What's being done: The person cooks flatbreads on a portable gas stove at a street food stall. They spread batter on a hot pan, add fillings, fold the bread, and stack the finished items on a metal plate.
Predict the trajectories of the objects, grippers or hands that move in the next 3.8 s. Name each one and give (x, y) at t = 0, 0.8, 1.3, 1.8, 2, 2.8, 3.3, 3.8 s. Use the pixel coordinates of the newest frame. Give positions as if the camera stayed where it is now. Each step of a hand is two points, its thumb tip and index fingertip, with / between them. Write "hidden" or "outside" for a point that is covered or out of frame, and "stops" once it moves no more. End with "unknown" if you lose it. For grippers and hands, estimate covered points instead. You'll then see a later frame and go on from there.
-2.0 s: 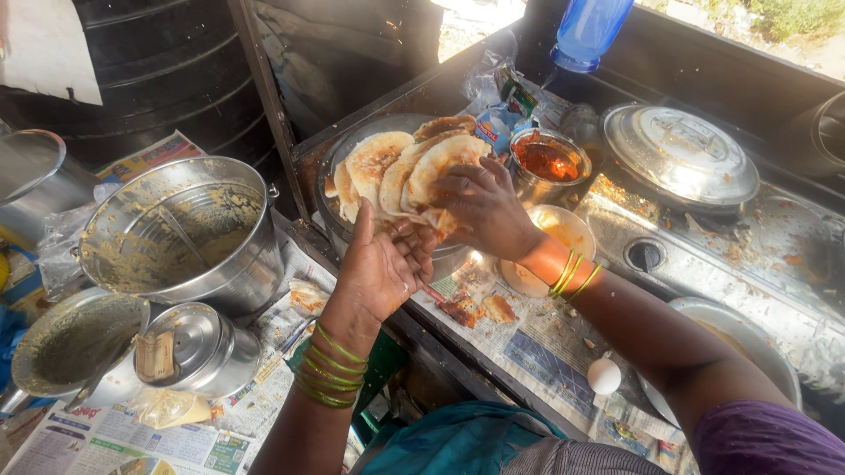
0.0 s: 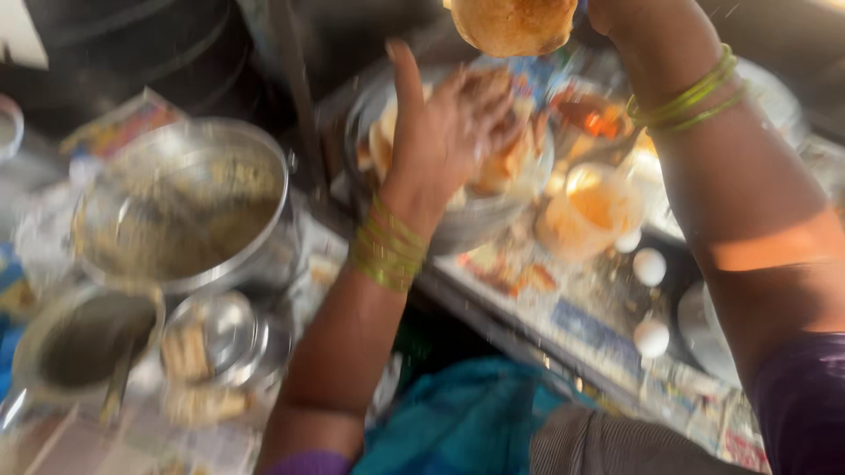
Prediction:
bunch of folded dosas: (512, 20) (430, 350) outside hidden hidden hidden hidden hidden
left hand: (395, 58)/(483, 60) (335, 311)/(439, 288) outside (225, 412)/(240, 403) (354, 348)/(365, 307) outside (839, 107)/(842, 73) (726, 52)/outside
right hand: (499, 21)/outside (487, 312)/(445, 319) (271, 450)/(251, 425) (370, 410)/(360, 406) (600, 304)/(595, 299) outside outside outside

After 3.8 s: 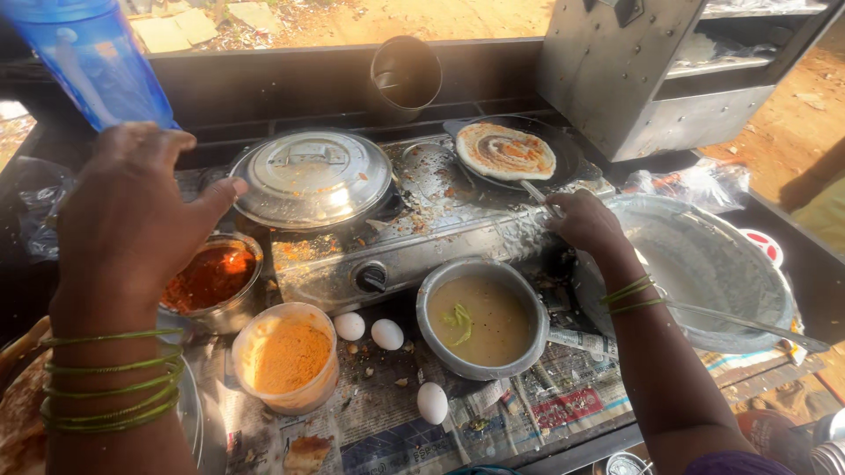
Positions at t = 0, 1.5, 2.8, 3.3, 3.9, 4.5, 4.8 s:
dosa with orange spiral topping: (506, 152) (523, 145) (504, 144) (374, 179) outside hidden hidden
long metal spatula: (536, 194) (568, 216) (561, 180) (501, 244) (272, 380) (492, 337) (492, 337)
left hand: (236, 181)/(177, 134) (319, 348)/(327, 317) (465, 291)/(455, 251) (194, 394)/(172, 363) outside (446, 265)/(421, 263) (451, 258)/(440, 239)
right hand: (547, 225)/(548, 201) (551, 137)/(553, 109) (581, 199)/(575, 188) (532, 269)/(510, 242) (379, 433)/(351, 401) (492, 315)/(482, 297) (467, 324)/(467, 307)

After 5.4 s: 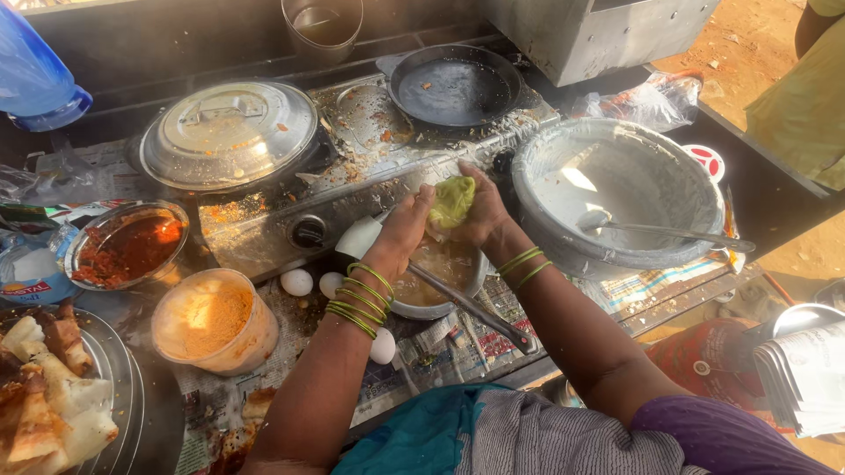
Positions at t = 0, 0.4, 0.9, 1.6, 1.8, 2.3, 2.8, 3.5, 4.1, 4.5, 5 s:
yellow-green wiping cloth: (452, 201) (406, 254) (457, 73) (472, 76) (395, 109) (441, 145) hidden hidden hidden hidden hidden
metal batter ladle: (663, 231) (663, 231) (663, 231) (663, 231) (663, 231) (663, 231) (663, 231) (636, 195) (582, 196) (631, 58) (499, 41)
left hand: (425, 189)/(434, 199) (386, 165)/(367, 161) (371, 199)/(356, 182) (373, 184)/(367, 179) (376, 180)/(368, 175) (377, 174)/(368, 168) (377, 192)/(367, 174) (377, 196)/(363, 169) (382, 202)/(353, 163) (383, 178)/(356, 158) (378, 162)/(375, 166)
right hand: (451, 169)/(430, 183) (384, 223)/(388, 235) (441, 74)/(442, 69) (457, 73)/(451, 76) (399, 101)/(392, 98) (440, 143)/(437, 140) (488, 149)/(499, 149) (640, 200)/(634, 205) (598, 207)/(590, 204) (649, 87)/(636, 81) (487, 94)/(483, 88)

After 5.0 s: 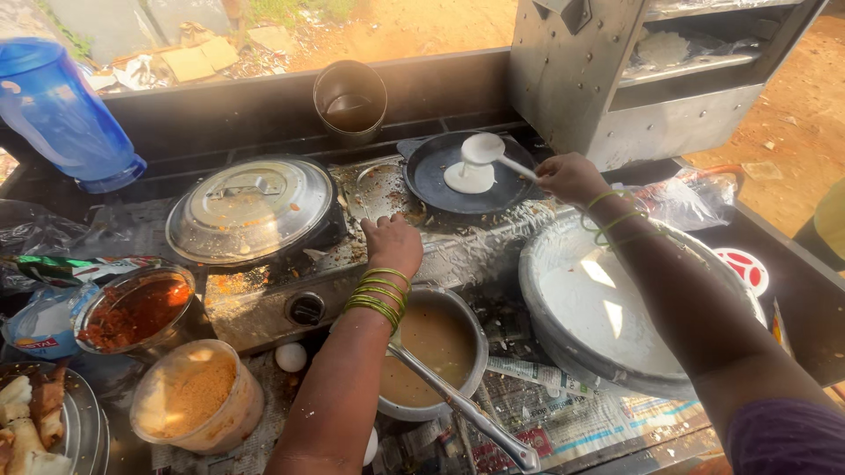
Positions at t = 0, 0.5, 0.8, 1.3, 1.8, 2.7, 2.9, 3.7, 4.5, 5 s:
long metal spatula: (444, 388) (444, 388) (444, 388) (444, 388) (444, 388) (451, 341) (277, 266) (240, 297) (227, 283) (249, 306)
metal batter ladle: (515, 165) (494, 172) (538, 183) (544, 186) (519, 172) hidden hidden hidden hidden hidden
left hand: (405, 240)/(403, 243) (409, 247)/(407, 245) (414, 248)/(407, 242) (422, 250)/(409, 244) (414, 252)/(408, 246) (170, 354)/(139, 338) (139, 375)/(106, 372) (143, 386)/(117, 370) (128, 387)/(109, 369) (127, 389)/(110, 369)
right hand: (527, 179)/(524, 172) (511, 191)/(510, 176) (558, 203)/(552, 191) (575, 205)/(566, 190) (559, 193)/(550, 180) (509, 415)/(481, 368) (335, 300)/(318, 282) (241, 305)/(235, 303) (231, 288)/(226, 286) (272, 335)/(268, 323)

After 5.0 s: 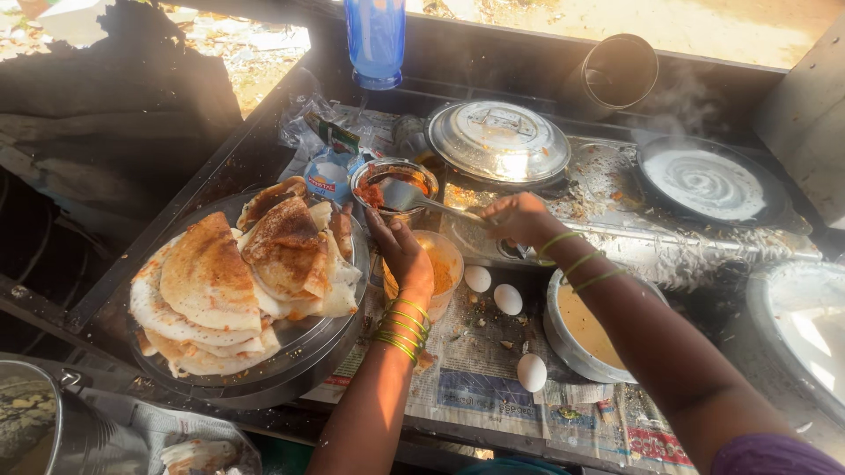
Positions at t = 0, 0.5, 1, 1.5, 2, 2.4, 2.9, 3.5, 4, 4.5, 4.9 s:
long metal spatula: (452, 210) (469, 219) (627, 188) (767, 58) (637, 114) (796, 84) outside (678, 178) (524, 181) (538, 166) (559, 146)
domed steel lid with handle: (499, 140) (499, 140) (499, 140) (474, 144) (446, 98) (416, 47) (685, 104) (712, 170) stops
left hand: (395, 223)/(369, 208) (396, 217)/(370, 204) (487, 143)/(461, 108) (478, 122)/(479, 113) unknown
right hand: (484, 233)/(480, 224) (502, 255)/(498, 231) (684, 248)/(672, 223) (814, 100)/(802, 82) (665, 111)/(660, 117) outside outside (735, 242)/(735, 206) (558, 217)/(551, 194) (584, 193)/(570, 177) (583, 156)/(567, 142)

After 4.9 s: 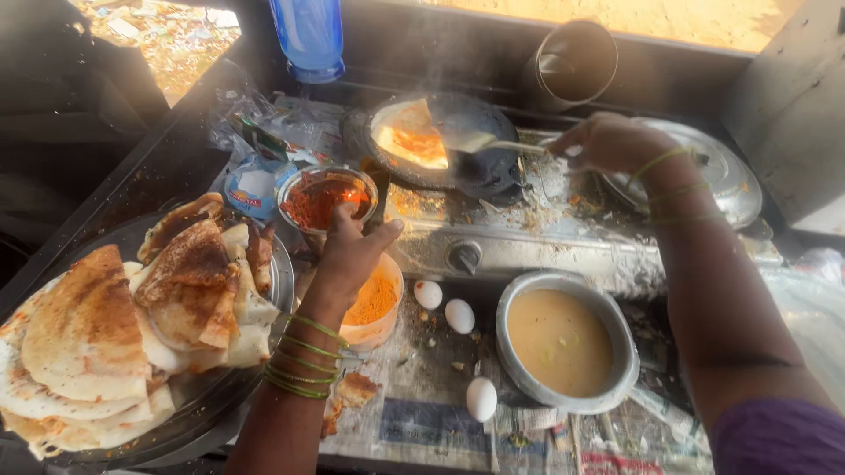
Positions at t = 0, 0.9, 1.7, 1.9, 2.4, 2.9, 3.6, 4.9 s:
long metal spatula: (522, 146) (490, 145) (408, 192) (368, 240) (204, 327) (218, 317) (573, 314) (529, 344)
folded dosa with red chutney patch: (411, 135) (419, 127) (282, 193) (232, 247) (93, 322) (98, 310) (104, 293) (75, 286)
left hand: (405, 219)/(362, 199) (423, 229)/(411, 222) (306, 239)/(287, 210) (262, 292)/(244, 262) (135, 354)/(134, 351) (196, 355)/(132, 339) (80, 321)/(49, 311) (65, 340)/(44, 327)
right hand: (544, 161)/(527, 145) (519, 184)/(510, 159) (509, 239)/(478, 205) (463, 275)/(434, 241) (305, 306)/(275, 284) (316, 304)/(289, 285) (628, 376)/(626, 343) (156, 343)/(105, 290)

